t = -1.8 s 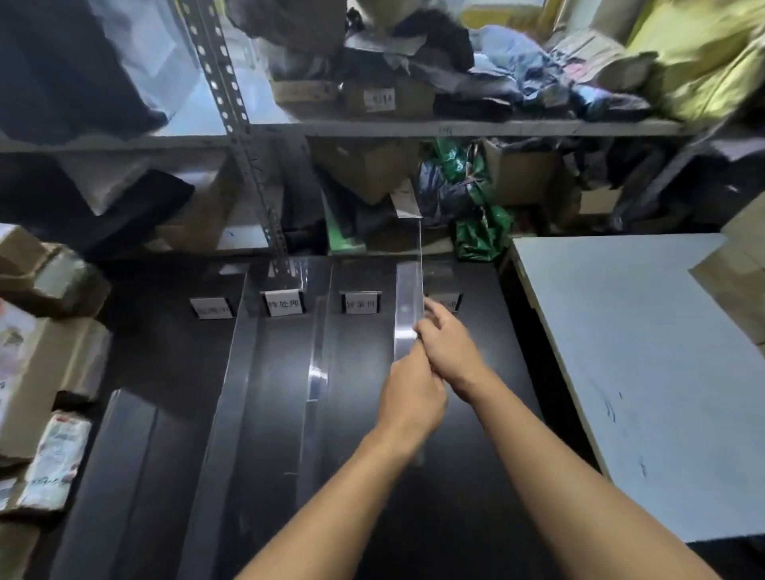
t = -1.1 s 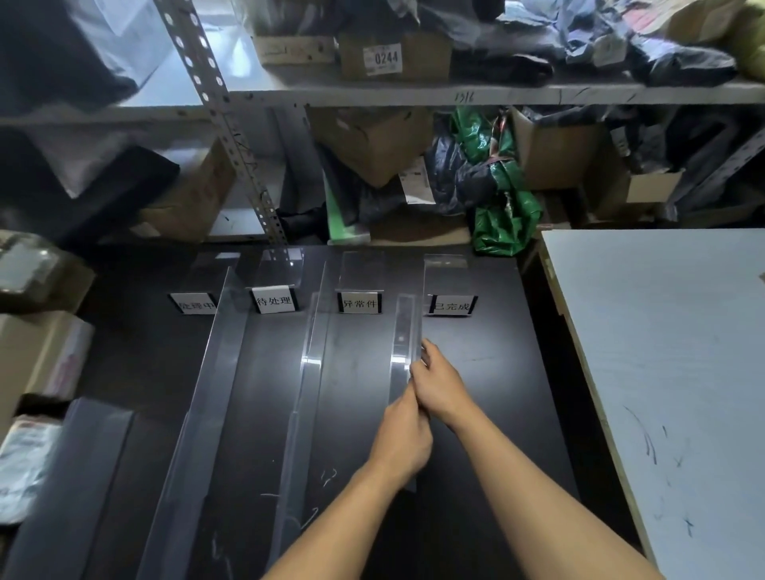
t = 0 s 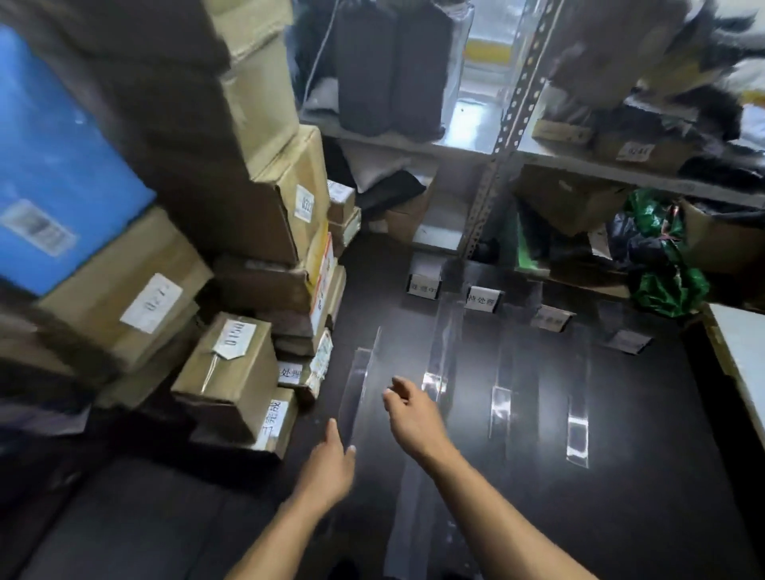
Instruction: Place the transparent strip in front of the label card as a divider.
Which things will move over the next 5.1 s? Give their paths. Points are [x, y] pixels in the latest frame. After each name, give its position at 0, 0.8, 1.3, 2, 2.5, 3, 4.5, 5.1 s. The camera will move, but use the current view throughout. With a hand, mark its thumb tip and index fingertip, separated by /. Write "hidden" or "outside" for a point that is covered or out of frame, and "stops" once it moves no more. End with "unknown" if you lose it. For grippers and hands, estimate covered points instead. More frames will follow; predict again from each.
transparent divider strip: [354, 413] [347, 403] [467, 334] [589, 489] [587, 485] [594, 483] [590, 492] [590, 492]
transparent divider strip: hidden [359, 415] [359, 415] [359, 415] [359, 415] [359, 415] [354, 412] [567, 321]
transparent divider strip: hidden [359, 415] [359, 415] [359, 415] [359, 415] [359, 415] [354, 412] [567, 321]
left hand: [351, 444]/[330, 421] [323, 422]/[325, 407] [478, 368]/[479, 327] [661, 525]/[648, 469] [651, 543]/[636, 487] [676, 542]/[651, 485] [355, 449]/[346, 430] [579, 377]/[588, 350]
right hand: [385, 391]/[390, 377] [368, 417]/[373, 414] [519, 324]/[511, 298] [640, 458]/[620, 445] [612, 411]/[619, 404] [625, 418]/[620, 408] [358, 404]/[379, 393] [591, 316]/[580, 299]

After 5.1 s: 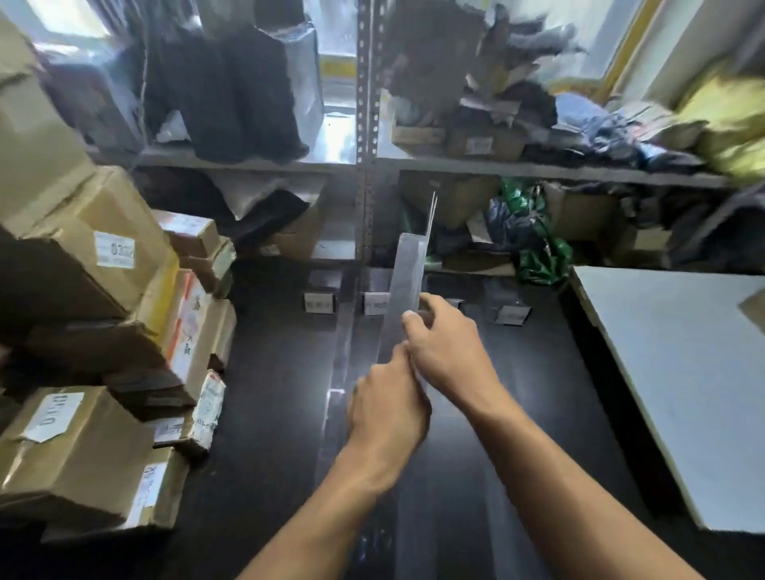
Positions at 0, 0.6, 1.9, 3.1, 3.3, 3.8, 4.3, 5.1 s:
transparent divider strip: [404, 317] [612, 375] [579, 357] [587, 367] [590, 368] [593, 370] [592, 367] [605, 372]
transparent divider strip: [404, 317] [610, 376] [577, 363] [600, 421] [604, 430] [612, 455] [620, 461] [616, 474]
left hand: [404, 371]/[414, 342] [651, 409]/[634, 387] [614, 386]/[613, 379] [645, 438]/[609, 405] [637, 447]/[610, 415] [658, 476]/[613, 438] [647, 471]/[616, 428] [621, 404]/[580, 369]
right hand: [407, 311]/[407, 295] [645, 364]/[648, 371] [582, 338]/[579, 343] [601, 388]/[595, 384] [600, 389]/[594, 387] [603, 397]/[597, 392] [602, 399]/[595, 395] [609, 369]/[611, 357]

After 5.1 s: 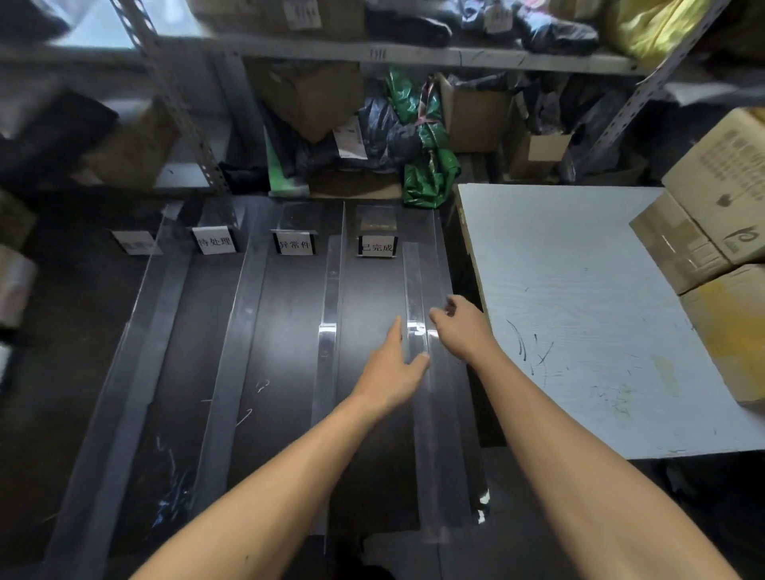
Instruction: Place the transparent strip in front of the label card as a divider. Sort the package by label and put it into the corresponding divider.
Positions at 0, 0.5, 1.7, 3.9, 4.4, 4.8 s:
left hand: [426, 350]/[398, 311] [136, 250]/[89, 191] unknown
right hand: [431, 309]/[447, 294] [194, 216]/[219, 164] unknown

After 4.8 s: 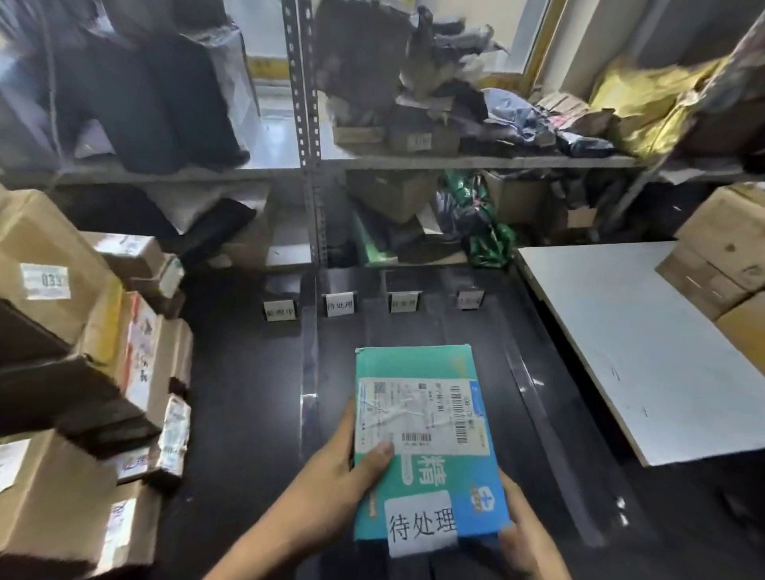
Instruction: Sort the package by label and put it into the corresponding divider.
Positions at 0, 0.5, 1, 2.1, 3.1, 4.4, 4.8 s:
blue and teal box: [424, 442] [408, 386] [358, 305] [349, 327] [338, 331] stops
left hand: [397, 434]/[387, 386] [380, 384]/[377, 355] [332, 291]/[337, 282] [329, 318]/[326, 319] [215, 279]/[181, 239] outside outside

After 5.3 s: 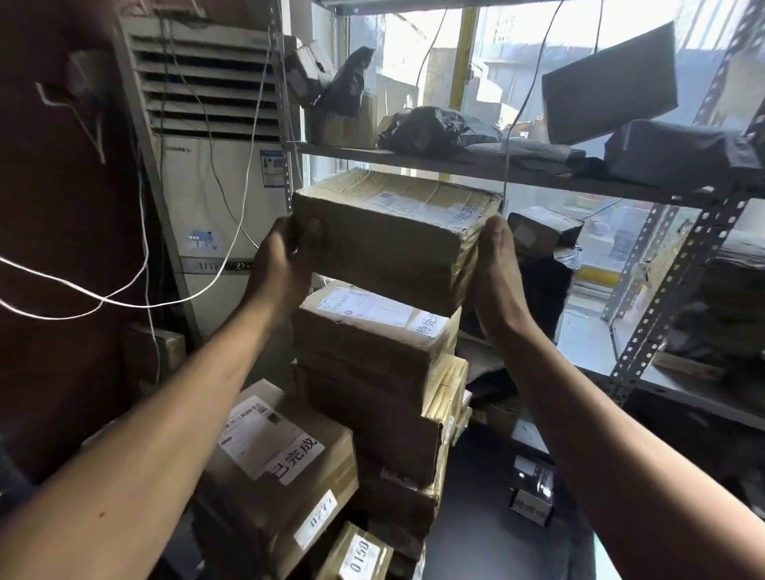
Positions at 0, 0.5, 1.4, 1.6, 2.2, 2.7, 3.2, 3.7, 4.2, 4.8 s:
creased brown cardboard box: [394, 237] [564, 325] outside outside outside outside outside outside outside outside
left hand: [318, 216]/[321, 224] [467, 240]/[446, 226] outside outside outside outside outside outside outside outside
right hand: [493, 212]/[485, 215] outside/[705, 380] outside outside outside outside outside outside outside outside

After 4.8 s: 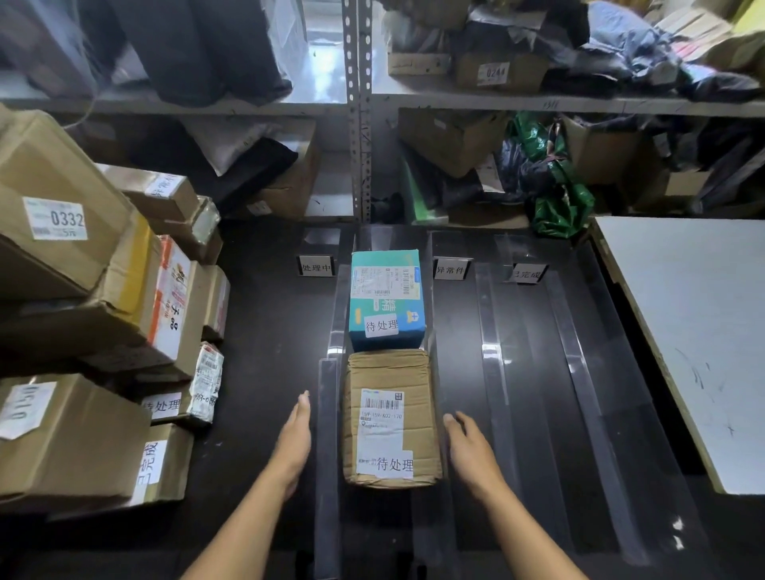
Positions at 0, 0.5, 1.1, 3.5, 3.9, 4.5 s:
smooth brown cardboard box: hidden hidden hidden [413, 359] [610, 313] [561, 311]
left hand: [305, 392]/[310, 388] [324, 384]/[345, 384] [320, 377]/[343, 380] [431, 506]/[356, 363] [635, 348]/[601, 287] [561, 322]/[555, 320]
right hand: [443, 416]/[450, 410] [441, 388]/[418, 400] [444, 387]/[424, 399] [608, 521]/[549, 417] [722, 369]/[712, 350] [625, 340]/[617, 340]

